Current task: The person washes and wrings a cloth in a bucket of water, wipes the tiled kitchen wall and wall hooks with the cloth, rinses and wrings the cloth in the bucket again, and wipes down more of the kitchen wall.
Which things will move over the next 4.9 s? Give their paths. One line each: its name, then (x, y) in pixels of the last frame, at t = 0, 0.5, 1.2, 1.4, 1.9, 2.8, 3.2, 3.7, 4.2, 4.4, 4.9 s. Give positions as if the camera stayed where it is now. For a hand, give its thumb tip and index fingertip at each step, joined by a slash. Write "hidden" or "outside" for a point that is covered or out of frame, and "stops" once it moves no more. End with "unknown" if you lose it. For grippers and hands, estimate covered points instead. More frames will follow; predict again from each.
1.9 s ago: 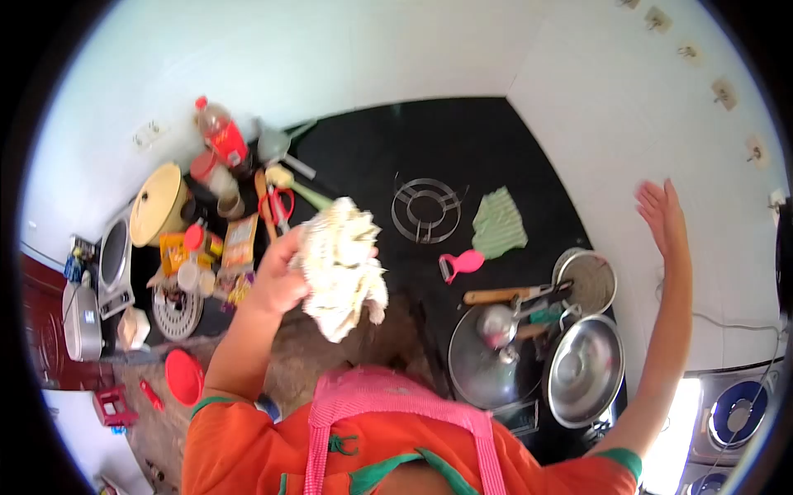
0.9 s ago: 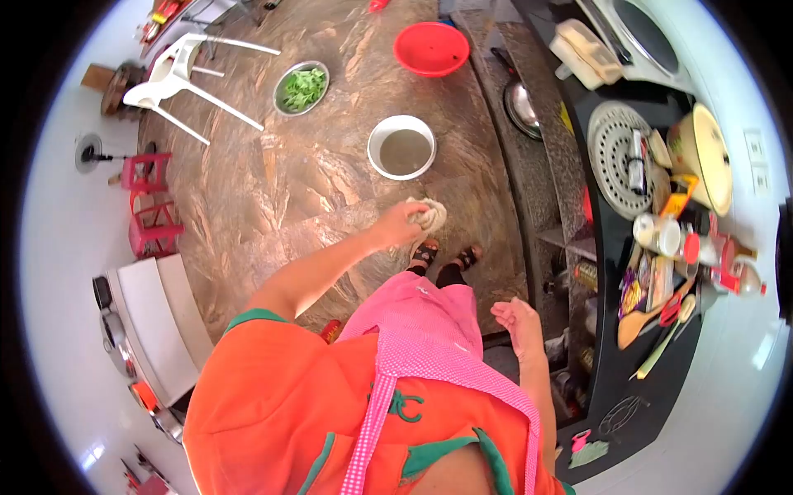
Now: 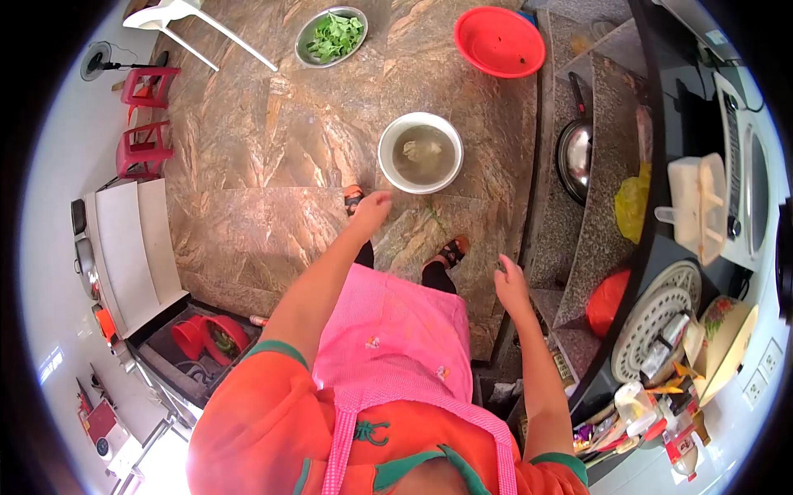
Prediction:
cream cleaning cloth: (421, 152) (421, 152) (422, 151) (413, 164) (422, 164) (426, 164) (428, 156) (408, 158) (374, 187) (382, 240) (433, 465)
left hand: (389, 202)/(389, 194) (399, 154)/(399, 153) (413, 138)/(419, 149) (416, 141)/(426, 148) (424, 147)/(425, 146) (422, 163)/(425, 152) (427, 149)/(423, 146) (409, 140)/(409, 143) (386, 163)/(405, 168) (425, 207)/(440, 222) outside
right hand: (497, 270)/(502, 256) (423, 153)/(441, 143) (421, 158)/(425, 151) (415, 160)/(415, 154) (431, 144)/(422, 145) (426, 147)/(419, 143) (423, 149)/(416, 149) (417, 145)/(415, 153) (416, 169)/(400, 166) (427, 231)/(408, 222) outside/(450, 494)

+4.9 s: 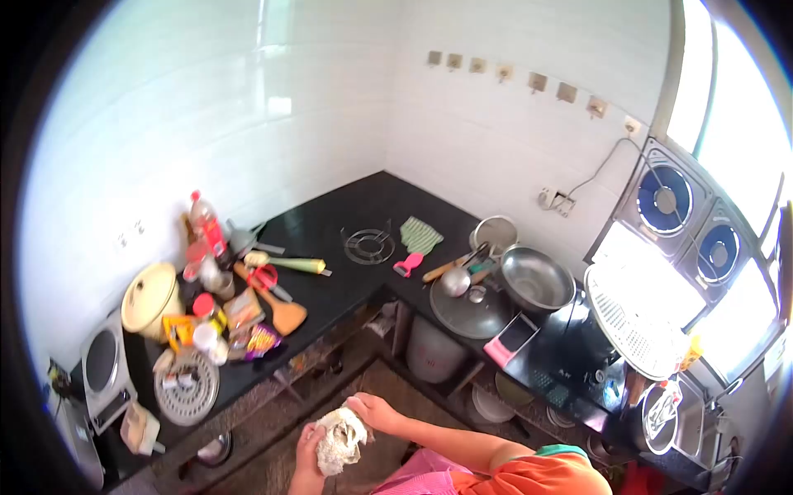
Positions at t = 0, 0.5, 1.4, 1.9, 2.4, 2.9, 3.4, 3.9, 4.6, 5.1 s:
cream cleaning cloth: (339, 439) (482, 211) (589, 140) (509, 99) (569, 116) (551, 95) (569, 109) (572, 107) (594, 140) (578, 143)
left hand: (319, 425)/(323, 420) (474, 225)/(482, 218) (454, 150)/(457, 152) (451, 164)/(454, 164) (441, 167)/(443, 169) (457, 173)/(459, 173) (440, 172)/(443, 174) (454, 176)/(456, 176) (436, 179)/(439, 180) (434, 178)/(436, 178)
right hand: (346, 399)/(344, 400) (488, 228)/(489, 208) (585, 148)/(598, 138) (507, 104)/(504, 95) (557, 127)/(566, 112) (546, 97)/(554, 87) (564, 113)/(573, 102) (567, 111)/(575, 99) (583, 139)/(598, 135) (575, 147)/(585, 133)

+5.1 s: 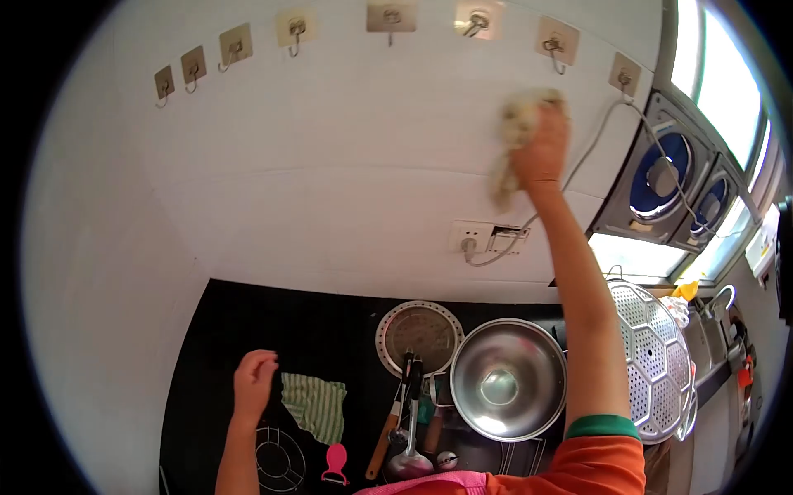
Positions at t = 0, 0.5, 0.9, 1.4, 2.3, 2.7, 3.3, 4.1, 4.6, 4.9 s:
cream cleaning cloth: (527, 126) (333, 141) (368, 95) (363, 236) (427, 178) outside outside outside outside outside
left hand: (270, 362)/(273, 358) (301, 341)/(306, 334) (245, 379)/(249, 375) (263, 369)/(265, 363) (436, 179)/(460, 170) outside outside outside outside unknown
right hand: (518, 135)/(540, 103) (332, 159)/(313, 145) (371, 111)/(355, 90) (365, 242)/(343, 239) (446, 204)/(439, 159) (606, 117)/(616, 86) (647, 83)/(668, 72) (650, 86)/(670, 74) stops

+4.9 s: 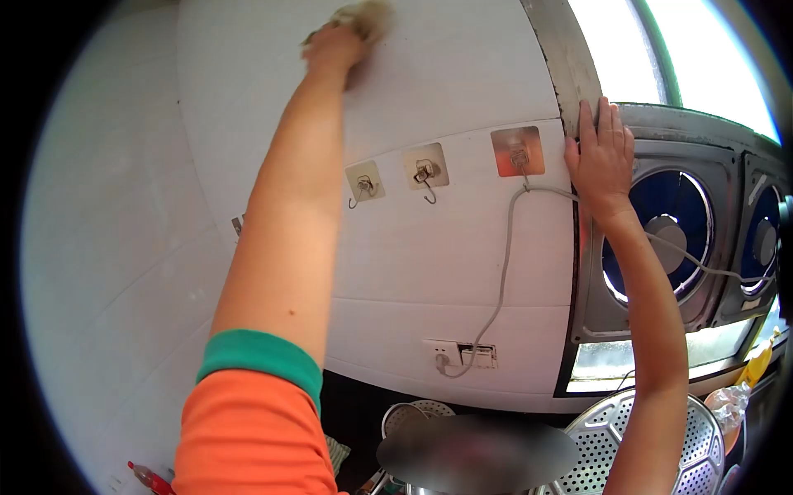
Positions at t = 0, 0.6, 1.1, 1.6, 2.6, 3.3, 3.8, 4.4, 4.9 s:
cream cleaning cloth: (353, 32) (498, 14) outside (515, 70) (391, 67) (498, 72) (312, 103) (494, 114) (482, 113)
left hand: (361, 41)/(345, 25) (496, 27)/(484, 3) outside (529, 92)/(530, 57) (397, 54)/(379, 41) (498, 71)/(490, 40) (324, 91)/(309, 83) (491, 114)/(516, 94) (474, 115)/(503, 96)

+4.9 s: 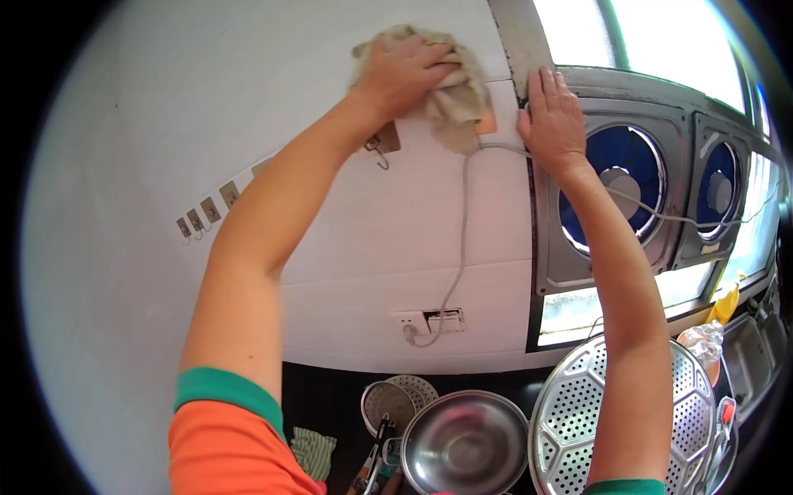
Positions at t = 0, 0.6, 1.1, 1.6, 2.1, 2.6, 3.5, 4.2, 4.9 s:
cream cleaning cloth: (434, 77) (381, 94) (419, 89) (253, 142) (372, 75) (304, 104) (256, 258) (260, 278) (302, 334)
small metal wire hook: (378, 155) (378, 155) hidden hidden hidden hidden hidden (380, 228) (368, 249)
left hand: (426, 80)/(455, 60) (375, 92)/(395, 78) (438, 104)/(444, 80) (243, 106)/(244, 101) (375, 51)/(375, 29) (265, 46)/(300, 31) (242, 206)/(256, 204) (237, 226)/(247, 222) (304, 286)/(310, 279)
right hand: (524, 108)/(534, 72) (524, 111)/(534, 73) (524, 111)/(534, 73) (523, 111)/(531, 71) (525, 112)/(532, 74) (517, 109)/(526, 69) (259, 277)/(267, 271) (334, 237)/(318, 245) (316, 265)/(312, 263)

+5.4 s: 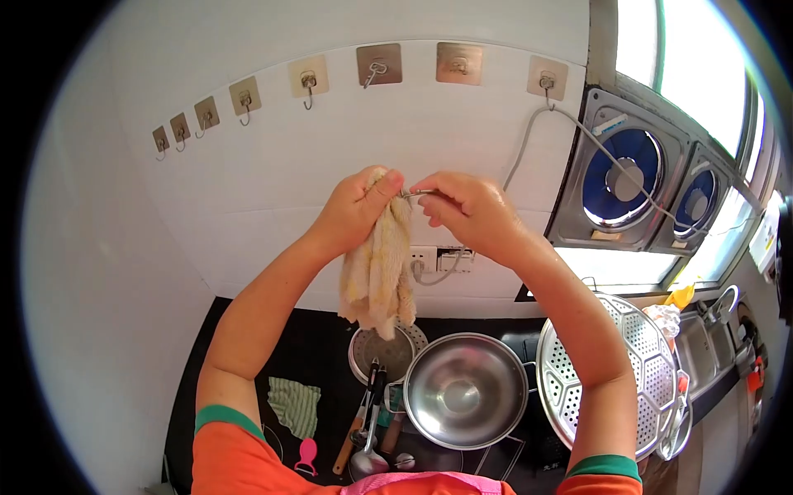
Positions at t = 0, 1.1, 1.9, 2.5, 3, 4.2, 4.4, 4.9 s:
cream cleaning cloth: (379, 254) (436, 153) (442, 138) (415, 157) (415, 159) (414, 161) (409, 164) (407, 141)
small metal wire hook: (415, 193) (537, 157) (492, 97) (451, 52) (448, 51) (442, 84) (448, 84) (453, 80)
left hand: (400, 175)/(397, 198) (443, 128)/(447, 109) (443, 102)/(441, 90) (420, 128)/(414, 113) (417, 129)/(414, 114) (420, 130)/(417, 114) (415, 129)/(416, 123) (419, 89)/(425, 76)
right hand: (427, 198)/(423, 193) (543, 163)/(543, 169) (508, 101)/(515, 109) (464, 52)/(477, 58) (459, 46)/(472, 54) (461, 90)/(456, 84) (482, 106)/(468, 94) (485, 174)/(471, 148)

